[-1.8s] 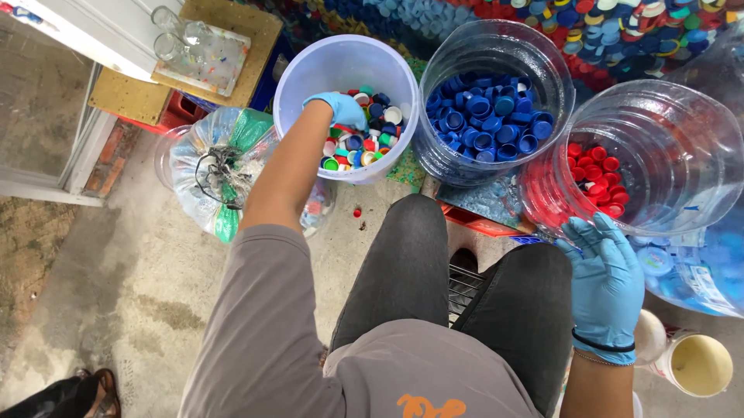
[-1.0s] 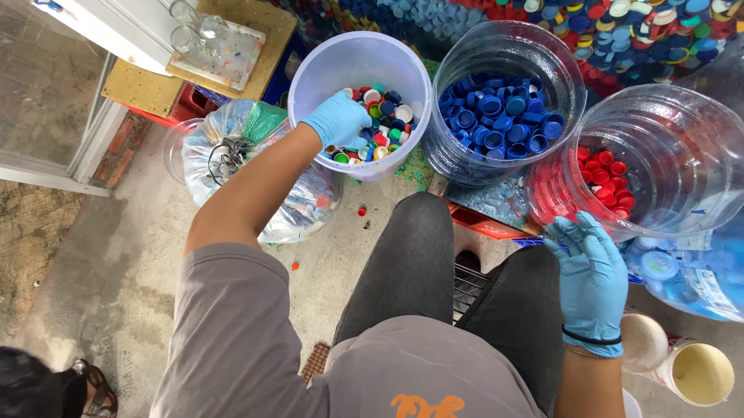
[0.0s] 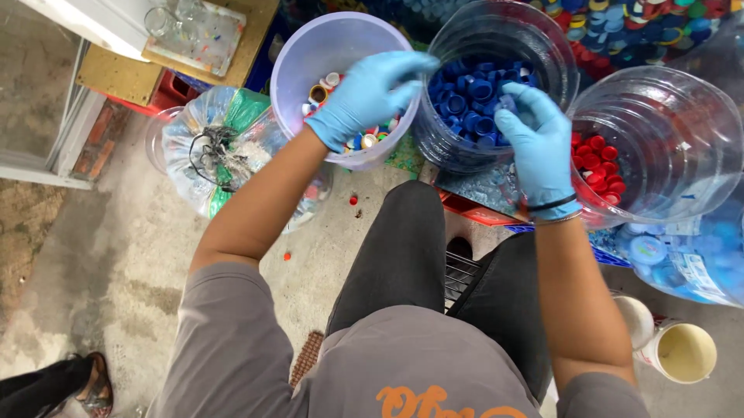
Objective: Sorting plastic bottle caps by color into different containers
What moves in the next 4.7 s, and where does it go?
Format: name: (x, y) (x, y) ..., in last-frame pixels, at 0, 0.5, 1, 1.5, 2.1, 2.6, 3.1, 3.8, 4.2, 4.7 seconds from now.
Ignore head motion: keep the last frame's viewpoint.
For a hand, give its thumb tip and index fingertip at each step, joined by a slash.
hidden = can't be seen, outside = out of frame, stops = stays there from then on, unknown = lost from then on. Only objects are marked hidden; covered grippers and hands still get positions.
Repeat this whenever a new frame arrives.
blue bottle cap: hidden hidden hidden hidden hidden (378, 84) (467, 87) hidden hidden hidden
left hand: (410, 84)/(438, 61) (383, 101)/(378, 104) (379, 93)/(375, 97) (428, 122)/(425, 123) (374, 102)/(381, 94) (382, 87)/(377, 76) (470, 103)/(457, 91) (383, 79)/(376, 74) (394, 88)/(383, 86) (383, 98)/(382, 90)
right hand: (497, 114)/(505, 86) (513, 113)/(525, 83) (470, 131)/(478, 107) (413, 132)/(422, 103) (518, 125)/(536, 92) (500, 137)/(515, 108) (447, 113)/(474, 79) (535, 103)/(540, 67) (526, 123)/(537, 95) (524, 127)/(534, 100)

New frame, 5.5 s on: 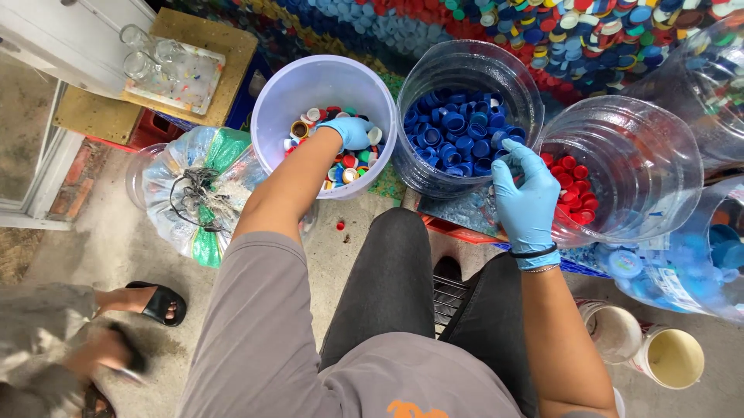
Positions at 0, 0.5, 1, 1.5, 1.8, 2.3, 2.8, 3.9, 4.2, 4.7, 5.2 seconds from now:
left hand: (372, 141)/(374, 131) (382, 155)/(374, 144) (343, 147)/(343, 144) (337, 125)/(339, 121) (403, 133)/(415, 110) (349, 97)/(349, 93) (337, 128)/(336, 120) (350, 129)/(354, 123) (347, 131)/(350, 125) (339, 128)/(342, 119) (333, 124)/(333, 119)
right hand: (499, 162)/(506, 138) (500, 164)/(506, 143) (496, 164)/(501, 143) (483, 166)/(489, 145) (418, 171)/(432, 131) (465, 150)/(479, 118) (485, 164)/(498, 137) (484, 168)/(499, 142) (486, 169)/(502, 144) stops

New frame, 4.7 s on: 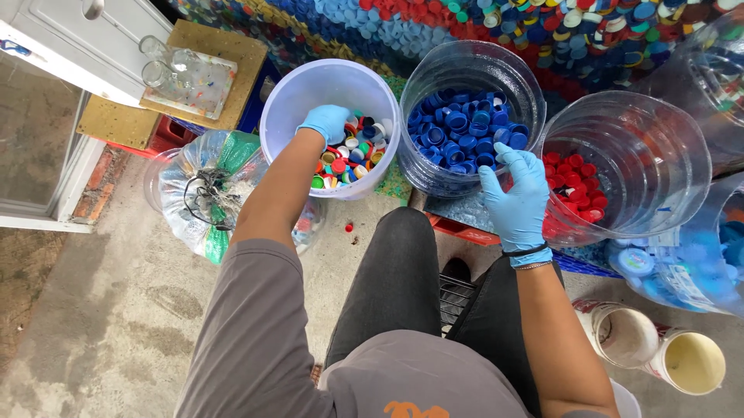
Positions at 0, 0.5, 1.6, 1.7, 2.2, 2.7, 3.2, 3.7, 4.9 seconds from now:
left hand: (345, 130)/(347, 122) (339, 126)/(338, 122) (361, 132)/(370, 131) (361, 133)/(367, 132) (372, 106)/(363, 115) (406, 133)/(411, 127) (355, 160)/(352, 156) (373, 136)/(378, 142) (357, 172)/(359, 167)
right hand: (485, 167)/(499, 141) (487, 169)/(500, 144) (486, 149)/(495, 125) (484, 159)/(494, 136) (454, 164)/(463, 140) (439, 142)/(450, 111) (521, 153)/(525, 127) (441, 171)/(447, 140) (489, 175)/(498, 152)

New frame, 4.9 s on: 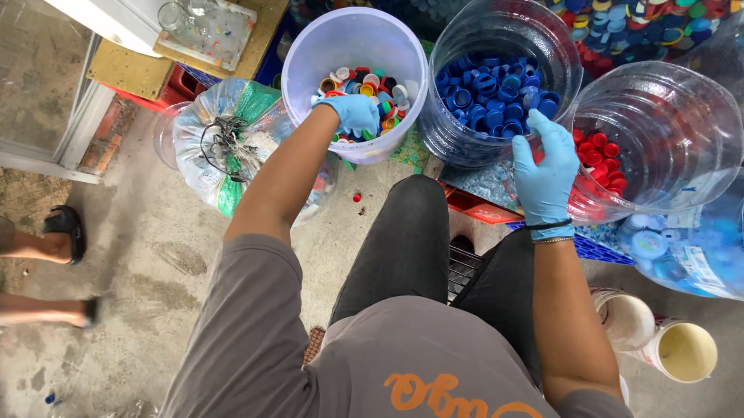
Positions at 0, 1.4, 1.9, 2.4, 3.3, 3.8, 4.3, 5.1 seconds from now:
left hand: (376, 132)/(378, 128) (435, 105)/(444, 99) (382, 117)/(387, 102) (391, 116)/(389, 98) (444, 141)/(454, 105) (354, 137)/(358, 135) (365, 99)/(367, 98) (371, 132)/(376, 116)
right hand: (517, 136)/(530, 111) (428, 114)/(435, 87) (512, 116)/(532, 82) (506, 125)/(527, 96) (429, 145)/(425, 114) (518, 113)/(539, 74) (510, 134)/(524, 103) (506, 137)/(521, 105)

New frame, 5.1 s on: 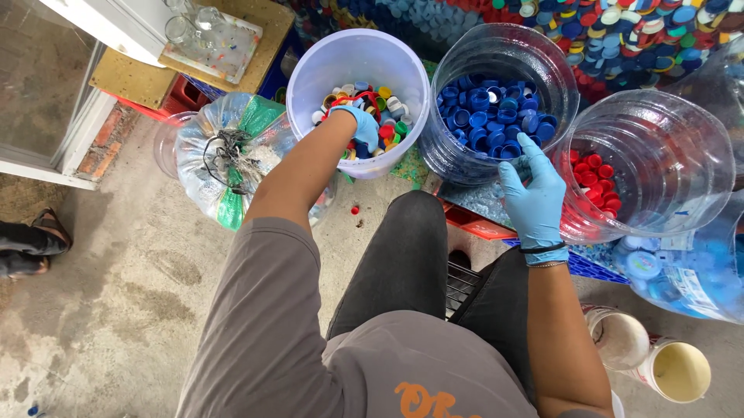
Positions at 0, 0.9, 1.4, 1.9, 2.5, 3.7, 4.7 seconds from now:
dark blue bottle cap: hidden (375, 94) (384, 110) hidden hidden hidden hidden
red bottle cap: hidden hidden hidden hidden hidden (466, 124) (379, 113)
turquoise bottle cap: hidden hidden hidden (356, 106) (361, 104) (459, 113) (375, 94)
left hand: (372, 151)/(376, 135) (377, 96)/(375, 99) (381, 111)/(387, 117) (379, 97)/(385, 107) (376, 87)/(385, 97) (479, 91)/(497, 104) (372, 67)/(391, 82)
right hand: (505, 164)/(520, 135) (434, 144)/(441, 121) (382, 117)/(382, 102) (490, 100)/(509, 75) (382, 116)/(385, 109) (643, 169)/(664, 148) (374, 117)/(380, 90)

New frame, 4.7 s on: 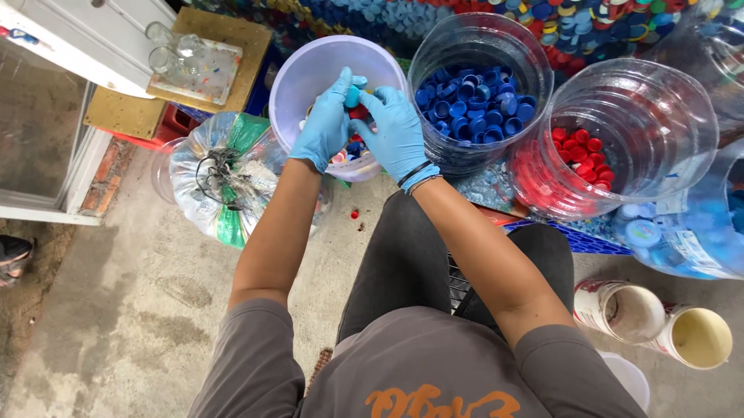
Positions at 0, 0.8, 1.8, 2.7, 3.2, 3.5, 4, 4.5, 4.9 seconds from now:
red bottle cap: (358, 113) (580, 106) hidden hidden hidden hidden hidden hidden hidden
turquoise bottle cap: (352, 95) (463, 98) (494, 129) (593, 183) (641, 209) stops
green bottle cap: hidden hidden (481, 121) (350, 111) hidden hidden hidden hidden hidden
left hand: (344, 69)/(365, 81) (466, 71)/(478, 93) (479, 114)/(487, 106) (352, 101)/(352, 107) (323, 117)/(324, 114) (341, 106)/(349, 102) (342, 109)/(346, 106) (337, 105)/(338, 99) (334, 102)/(346, 98)
right hand: (353, 117)/(355, 90) (578, 107)/(578, 106) (491, 138)/(511, 113) unknown

